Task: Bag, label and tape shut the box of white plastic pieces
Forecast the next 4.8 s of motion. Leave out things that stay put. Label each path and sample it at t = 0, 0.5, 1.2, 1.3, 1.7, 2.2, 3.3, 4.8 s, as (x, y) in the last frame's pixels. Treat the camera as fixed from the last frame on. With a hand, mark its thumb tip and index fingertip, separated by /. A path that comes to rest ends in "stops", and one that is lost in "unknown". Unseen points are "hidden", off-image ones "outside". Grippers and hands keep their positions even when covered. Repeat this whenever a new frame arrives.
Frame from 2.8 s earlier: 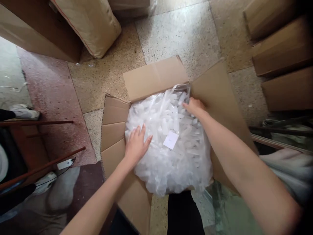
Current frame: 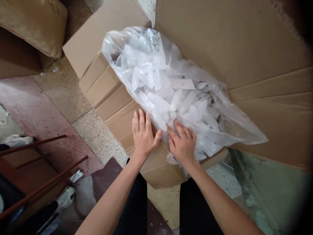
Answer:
brown cardboard box: (164, 104) (170, 105) (167, 114) (168, 112) (165, 103) (166, 111) (159, 117) (152, 115)
clear bag of white plastic pieces: (169, 98) (173, 95) (173, 103) (173, 103) (168, 99) (168, 99) (154, 106) (158, 110)
left hand: (161, 131)/(149, 114) (171, 144)/(174, 130) (169, 142)/(172, 128) (169, 142)/(172, 129) (169, 141)/(172, 129) (158, 161)/(169, 147) (174, 143)/(173, 149) unknown
right hand: (170, 136)/(167, 126) (166, 126)/(164, 117) (168, 78)/(164, 79) (178, 96)/(170, 90) (187, 150)/(180, 145) (222, 169)/(209, 168) (227, 163)/(232, 183) (178, 128)/(187, 134)

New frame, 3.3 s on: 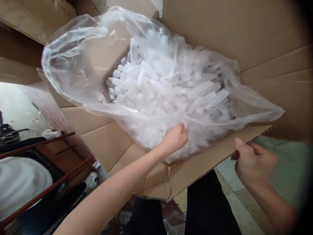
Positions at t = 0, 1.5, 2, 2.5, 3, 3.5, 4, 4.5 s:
brown cardboard box: (169, 104) (162, 107) (161, 101) (168, 102) (172, 101) (170, 100) (165, 95) (159, 100)
right hand: (234, 141)/(238, 158) (187, 116)/(196, 121) (188, 115)/(195, 121) (188, 115)/(194, 120) (198, 122)/(199, 121) (262, 105)/(282, 93) (282, 10)/(237, 48) (169, 103)/(184, 87)

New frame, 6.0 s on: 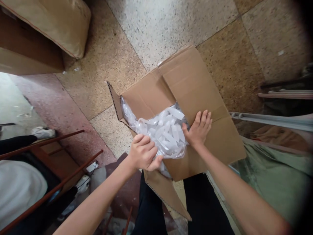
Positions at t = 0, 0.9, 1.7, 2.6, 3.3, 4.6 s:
brown cardboard box: (174, 121) (170, 119) (180, 110) (174, 106) (174, 113) (177, 109)
left hand: (162, 153)/(151, 157) (169, 176)/(158, 165) (193, 153)/(178, 146) (193, 156)/(179, 149) (185, 176)/(167, 170) (185, 131)/(171, 127)
right hand: (183, 123)/(200, 112) (183, 123)/(200, 112) (187, 122)/(202, 110) (172, 126)/(168, 114) (168, 124)/(166, 113) (172, 123)/(169, 117)

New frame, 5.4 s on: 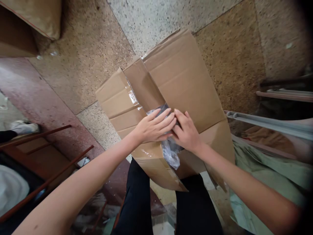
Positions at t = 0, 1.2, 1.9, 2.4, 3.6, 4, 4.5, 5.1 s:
brown cardboard box: (164, 111) (166, 109) (168, 110) (171, 110) (168, 129) (172, 131) (172, 131) (166, 118)
clear bag of white plastic pieces: (170, 147) (170, 147) (170, 147) (170, 147) (170, 145) (169, 130) (182, 135) (174, 124)
left hand: (172, 136)/(175, 121) (168, 127)/(176, 116) (170, 127)/(182, 115) (167, 125)/(180, 113) (132, 143)/(123, 138) (148, 154)/(144, 159) (184, 106)/(177, 123) (165, 164)/(160, 150)
right hand: (170, 130)/(170, 123) (172, 135)/(195, 122) (169, 126)/(198, 120) (168, 136)/(185, 122) (251, 155)/(240, 134) (208, 134)/(208, 136) (185, 114)/(186, 126) (221, 149)/(220, 143)

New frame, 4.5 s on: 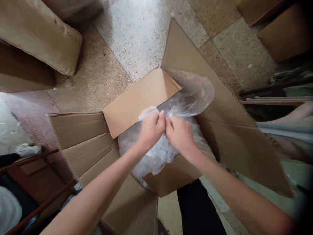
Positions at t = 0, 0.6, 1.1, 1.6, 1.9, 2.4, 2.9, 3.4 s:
brown cardboard box: (159, 134) (158, 127) (159, 127) (160, 132) (159, 133) (159, 129) stops
clear bag of white plastic pieces: (164, 134) (164, 131) (164, 132) (170, 143) (172, 145) (168, 145) (162, 138) (158, 138)
left hand: (164, 113)/(160, 126) (159, 169)/(154, 156) (168, 148)/(167, 149) (165, 150)/(165, 153) (155, 136)/(143, 119) (152, 147)/(150, 152) (156, 152)/(144, 136) (159, 167)/(154, 157)
right hand: (167, 119)/(169, 129) (208, 150)/(208, 146) (205, 144)/(206, 141) (198, 183)/(206, 178) (210, 197)/(211, 172) (183, 195)/(188, 206) (184, 88)/(192, 84) (187, 126)/(184, 122)

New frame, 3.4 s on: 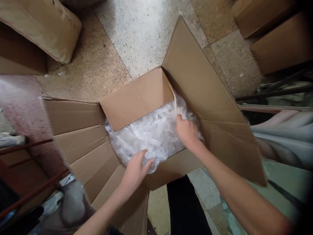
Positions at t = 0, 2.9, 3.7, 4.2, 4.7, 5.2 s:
brown cardboard box: (154, 127) (154, 127) (154, 127) (154, 127) (154, 127) (153, 119)
clear bag of white plastic pieces: (153, 133) (154, 131) (159, 130) (160, 129) (160, 128) (159, 130)
left hand: (152, 160)/(147, 152) (143, 137)/(145, 137) (156, 122)/(155, 125) unknown
right hand: (181, 123)/(178, 120) (154, 125)/(148, 128) (157, 124)/(158, 127) (146, 136)/(150, 113) (156, 119)/(157, 107) (158, 122)/(157, 109)

